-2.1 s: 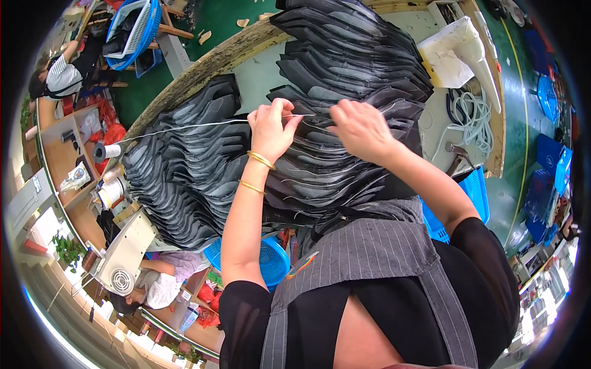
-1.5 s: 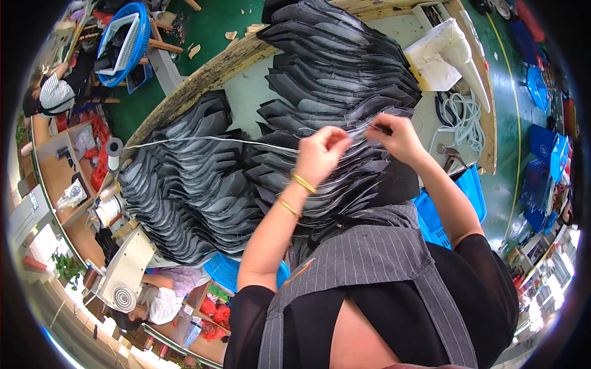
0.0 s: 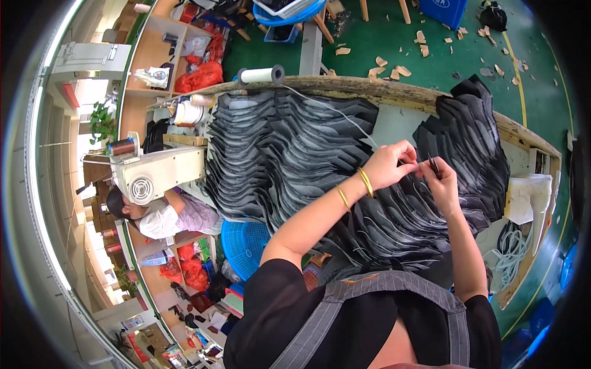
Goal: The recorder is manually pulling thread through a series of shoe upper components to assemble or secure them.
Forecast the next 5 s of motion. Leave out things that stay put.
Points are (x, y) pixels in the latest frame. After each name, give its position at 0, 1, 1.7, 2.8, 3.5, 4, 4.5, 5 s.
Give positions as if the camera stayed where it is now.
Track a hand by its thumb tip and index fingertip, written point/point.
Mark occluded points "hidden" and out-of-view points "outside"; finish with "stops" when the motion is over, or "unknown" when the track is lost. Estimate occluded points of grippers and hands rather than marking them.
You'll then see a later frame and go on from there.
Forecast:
white tape spool: (261, 76) (214, 80) stops
thin white tape strand: (337, 112) (297, 111) (291, 114) (359, 146) (353, 134) (343, 133) (327, 130) (375, 149)
small black thread snips: (435, 168) (389, 151) (387, 155) (473, 223) (464, 198) (468, 212) (468, 189) (471, 201)
left hand: (413, 171)/(409, 157) (222, 78)/(212, 79) (222, 93)/(214, 98) (430, 195)/(430, 191) (431, 179)/(431, 176) (426, 170)/(425, 168) (429, 157)/(424, 150) (462, 201)/(460, 192)
right hand: (422, 168)/(420, 170) (378, 157)/(380, 160) (374, 159)/(375, 162) (463, 219)/(462, 219) (466, 204)/(469, 199) (465, 214)/(466, 212) (462, 188)/(474, 185) (468, 201)/(468, 197)

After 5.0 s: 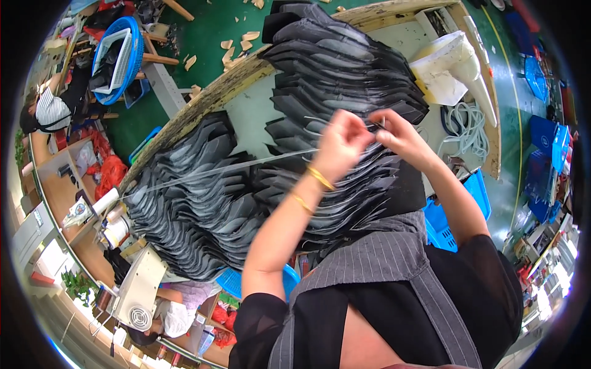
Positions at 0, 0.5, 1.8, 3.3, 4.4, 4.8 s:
thin white tape strand: (235, 166) (216, 133) (227, 131) (232, 122) (240, 137) (218, 112)
small black thread snips: (376, 126) (391, 116) (385, 107) (396, 97) (394, 92) (384, 84)
left hand: (365, 135)/(355, 128) (310, 114)/(309, 111) (342, 112)/(339, 108) (348, 102)/(345, 97) (368, 91)/(356, 85) (316, 80)/(315, 76)
right hand: (371, 131)/(371, 123) (379, 116)/(385, 111) (382, 110)/(383, 106) (386, 99)/(388, 98) (379, 94)/(379, 91) (384, 85)/(385, 80)

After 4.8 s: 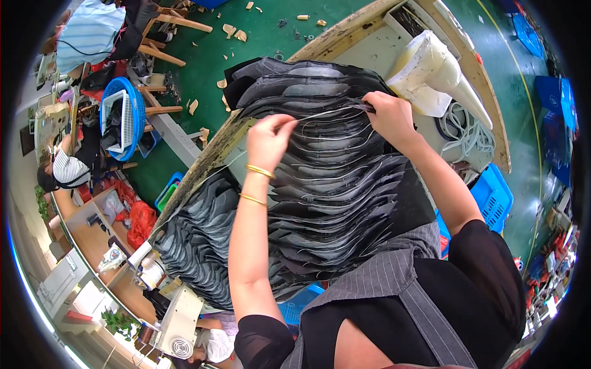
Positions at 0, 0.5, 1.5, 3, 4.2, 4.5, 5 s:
thin white tape strand: (212, 175) (207, 196) (203, 202) (227, 201) (197, 177) (193, 185) (227, 180)
small black thread snips: (366, 107) (368, 87) (355, 115) (364, 121) (318, 93) (342, 96) (385, 104)
left hand: (296, 123)/(294, 118) (284, 108)/(272, 111) (286, 127)/(280, 126) (356, 131)/(347, 126) (272, 101)/(258, 113) (268, 114)/(263, 116) (366, 111)/(354, 106)
right hand: (366, 108)/(366, 103) (361, 101)/(371, 89) (337, 126)/(349, 105) (358, 123)/(359, 117) (313, 106)/(323, 91) (304, 100)/(312, 93) (373, 110)/(374, 109)

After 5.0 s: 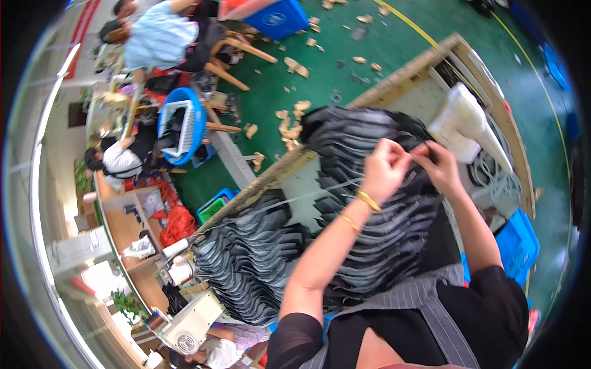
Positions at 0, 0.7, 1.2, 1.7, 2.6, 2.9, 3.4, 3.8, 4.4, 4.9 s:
thin white tape strand: (286, 201) (271, 194) (270, 189) (267, 208) (264, 324) (263, 325) (242, 299) (246, 294) stops
small black thread snips: (425, 153) (402, 127) (367, 132) (413, 172) (336, 350) (338, 351) (332, 312) (334, 306) (288, 311) (321, 317)
left hand: (409, 158)/(399, 153) (348, 128)/(342, 131) (344, 132)/(332, 134) (318, 176)/(311, 178) (329, 351)/(326, 350) (322, 354)/(320, 352) (285, 323)/(284, 322) (287, 311)/(285, 310) (278, 317)/(275, 316) (293, 323)/(291, 321)
right hand: (415, 157)/(415, 157) (408, 129)/(409, 125) (363, 138)/(374, 131) (397, 179)/(410, 165) (339, 352)/(326, 349) (337, 350)/(330, 351) (326, 315)/(330, 313) (327, 308)/(332, 305) (292, 315)/(295, 311) (313, 319)/(317, 317)

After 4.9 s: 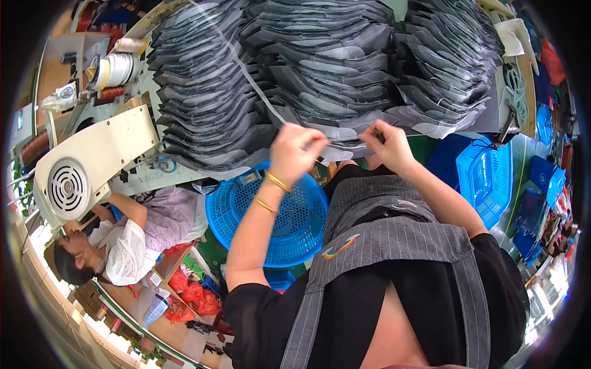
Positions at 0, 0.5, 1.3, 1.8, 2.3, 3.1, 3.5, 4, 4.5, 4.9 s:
thin white tape strand: (245, 72) (238, 57) (235, 70) (234, 42) (217, 36) (239, 39) (230, 26) (219, 26) (232, 30) (226, 28)
small black thread snips: (379, 137) (371, 117) (357, 140) (372, 112) (349, 95) (374, 103) (374, 93) (321, 79) (368, 87) (358, 76)
left hand: (323, 144)/(319, 140) (299, 115)/(291, 116) (316, 153)/(308, 153) (305, 105)/(302, 103) (295, 86)/(287, 83) (318, 97)/(317, 93) (310, 83)/(300, 84) (292, 78)/(285, 78) (312, 85)/(309, 84) (304, 77)/(291, 72)
right hand: (360, 141)/(365, 140) (362, 119)/(372, 113) (345, 152)/(349, 136) (364, 112)/(371, 107) (343, 102)/(355, 91) (360, 106)/(363, 104) (368, 97)/(376, 88) (322, 85)/(332, 81) (357, 90)/(366, 88) (350, 83)/(360, 71)

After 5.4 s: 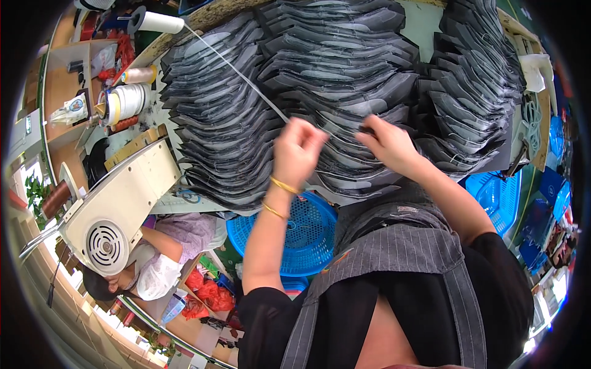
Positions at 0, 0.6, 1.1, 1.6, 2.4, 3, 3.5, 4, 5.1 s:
thin white tape strand: (240, 74) (240, 61) (226, 60) (269, 68) (223, 64) (241, 61) (225, 51) (249, 63) (215, 44)
small black thread snips: (367, 131) (389, 116) (307, 107) (399, 121) (310, 105) (385, 91) (351, 77) (380, 116) (288, 66)
left hand: (328, 138)/(319, 139) (312, 116)/(310, 114) (300, 108)/(293, 104) (366, 132)/(361, 127) (300, 107)/(290, 104) (322, 108)/(319, 106) (292, 90)/(284, 90) (363, 121)/(352, 121) (274, 70)/(268, 66)
right hand: (355, 142)/(365, 131) (381, 119)/(390, 117) (321, 119)/(324, 109) (384, 128)/(385, 126) (325, 111)/(328, 100) (374, 99)/(378, 95) (345, 90)/(352, 71) (369, 123)/(367, 114) (300, 71)/(307, 65)

